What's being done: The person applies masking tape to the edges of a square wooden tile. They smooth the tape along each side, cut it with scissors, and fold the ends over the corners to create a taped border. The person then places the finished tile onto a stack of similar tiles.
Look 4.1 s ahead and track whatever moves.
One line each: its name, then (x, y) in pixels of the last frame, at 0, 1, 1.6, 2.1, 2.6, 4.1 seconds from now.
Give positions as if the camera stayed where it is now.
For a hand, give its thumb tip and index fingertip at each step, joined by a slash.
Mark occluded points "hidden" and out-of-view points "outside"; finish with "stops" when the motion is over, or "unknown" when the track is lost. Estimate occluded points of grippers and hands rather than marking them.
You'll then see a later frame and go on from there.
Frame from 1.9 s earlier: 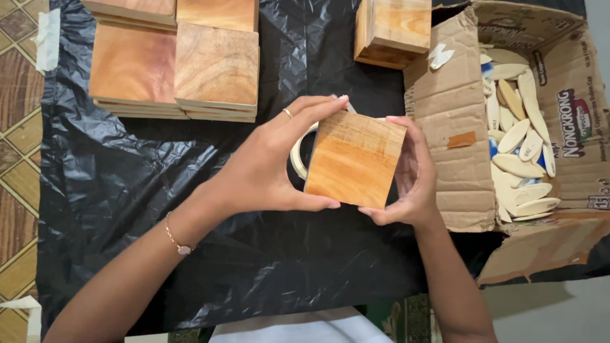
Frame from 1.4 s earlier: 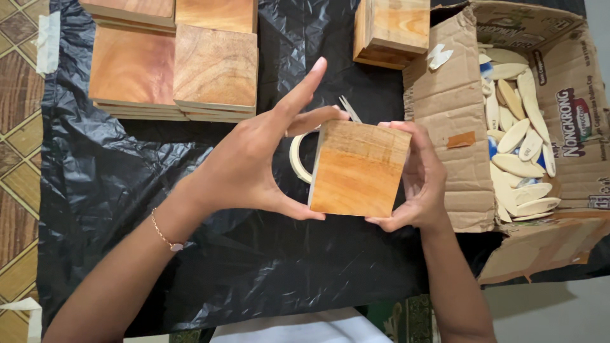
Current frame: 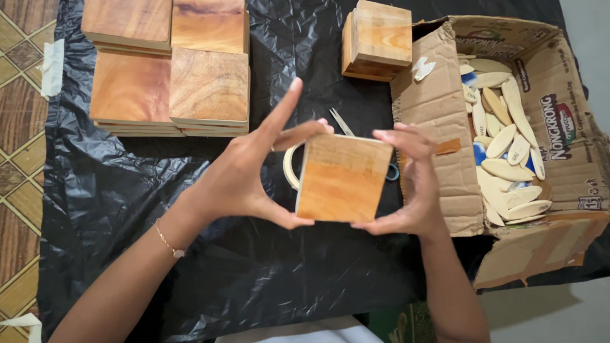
square wooden tile with masking tape border: (344, 178) (315, 143) (342, 142) (341, 142) (346, 140) (354, 149)
left hand: (314, 226)/(296, 90) (309, 190)/(249, 87) (316, 180)/(291, 113) (311, 167)/(307, 150) (308, 162)/(294, 146) (318, 190)/(314, 138)
right hand: (350, 225)/(388, 142) (344, 170)/(352, 143) (351, 163)/(356, 133) (349, 161)/(359, 136) (353, 159)/(365, 134) (349, 169)/(370, 146)

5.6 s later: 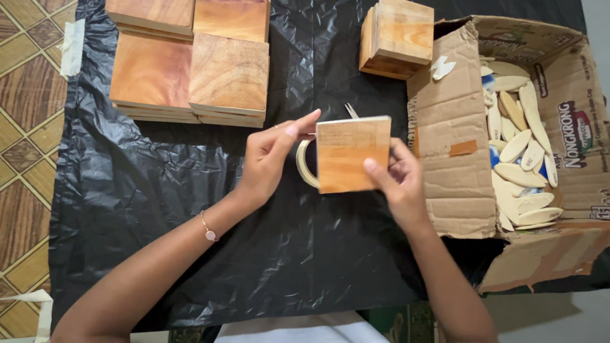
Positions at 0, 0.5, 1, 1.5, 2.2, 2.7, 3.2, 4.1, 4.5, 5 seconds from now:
square wooden tile with masking tape border: (354, 154) (338, 169) (345, 148) (339, 129) (346, 149) (345, 147) (350, 147) (336, 178) (332, 186) (341, 175)
left hand: (294, 127)/(316, 112) (299, 142)/(328, 135) (327, 148)/(335, 122) (320, 143)/(320, 119) (332, 157)/(333, 129) (329, 157)/(330, 126) (330, 155)/(335, 126) (324, 155)/(322, 143) (334, 169)/(319, 158) (346, 188)/(343, 167)
right hand: (370, 161)/(373, 139) (354, 171)/(354, 146) (372, 154)/(358, 154) (354, 168)/(390, 106) (391, 143)/(394, 142) (376, 150)/(384, 128) (382, 147)/(377, 131) (362, 170)/(361, 150) (356, 178)/(355, 159) (359, 180)/(364, 162)

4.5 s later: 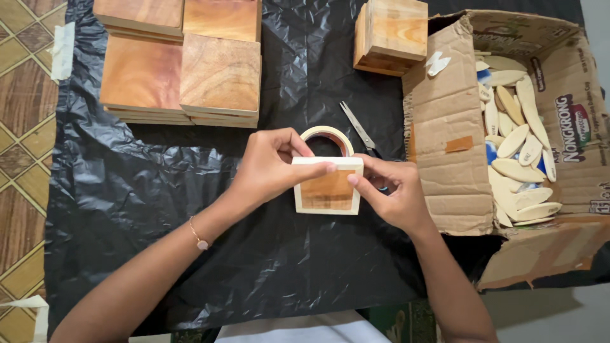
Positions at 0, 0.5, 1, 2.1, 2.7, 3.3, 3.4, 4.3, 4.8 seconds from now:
square wooden tile with masking tape border: (327, 186) (335, 175) (336, 178) (337, 166) (343, 149) (337, 132) (337, 135) (340, 137) (346, 135)
left hand: (329, 169)/(313, 158) (340, 188)/(336, 167) (332, 184)/(342, 173) (317, 158)/(320, 115) (321, 178)/(321, 134) (329, 162)/(317, 125) (329, 164)/(318, 128) (329, 167)/(324, 135) (328, 165)/(330, 133)
right hand: (351, 177)/(350, 158) (354, 180)/(359, 161) (355, 186)/(359, 168) (365, 149)/(360, 138) (371, 143)/(370, 129) (341, 167)/(352, 133) (340, 168)/(350, 138) (341, 165)/(351, 146) (346, 162)/(355, 142)

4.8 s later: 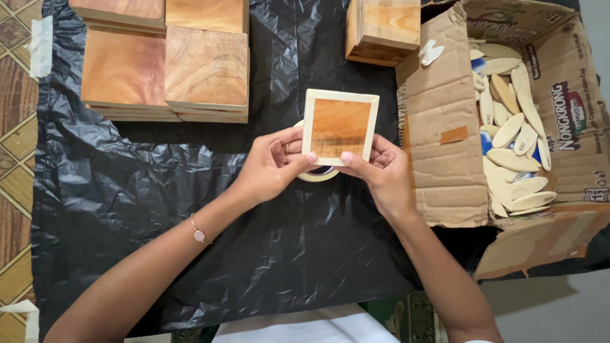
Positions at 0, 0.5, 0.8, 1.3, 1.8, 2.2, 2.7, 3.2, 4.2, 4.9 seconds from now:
square wooden tile with masking tape border: (339, 128) (340, 125) (340, 127) (343, 125) (342, 133) (346, 145) (352, 140) (336, 124) (331, 134) (333, 138)
left hand: (321, 159)/(323, 126) (319, 163)/(319, 129) (321, 161)/(320, 130) (320, 154)/(325, 123) (316, 150)/(321, 127) (322, 160)/(329, 138) (281, 113)/(322, 115) (310, 143)/(306, 91) (305, 146)/(312, 93) (303, 147)/(310, 98)
right hand: (340, 156)/(348, 135) (340, 152)/(350, 133) (340, 154)/(350, 135) (343, 153)/(352, 133) (350, 153)/(357, 128) (385, 129)/(375, 123) (349, 175)/(363, 172) (334, 177)/(390, 95) (340, 191)/(380, 124) (340, 188)/(378, 124)

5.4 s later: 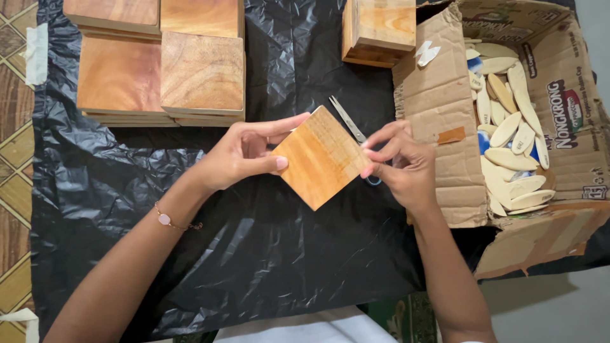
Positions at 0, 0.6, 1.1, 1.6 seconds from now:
square wooden tile with masking tape border: (319, 157) (320, 156) (327, 127) (263, 127)
left hand: (290, 162)/(306, 113) (292, 162)/(308, 109) (310, 162)/(297, 95) (255, 159)/(230, 100)
right hand: (357, 171)/(368, 162) (376, 146)/(364, 147) (351, 148)/(378, 110) (294, 141)/(307, 100)

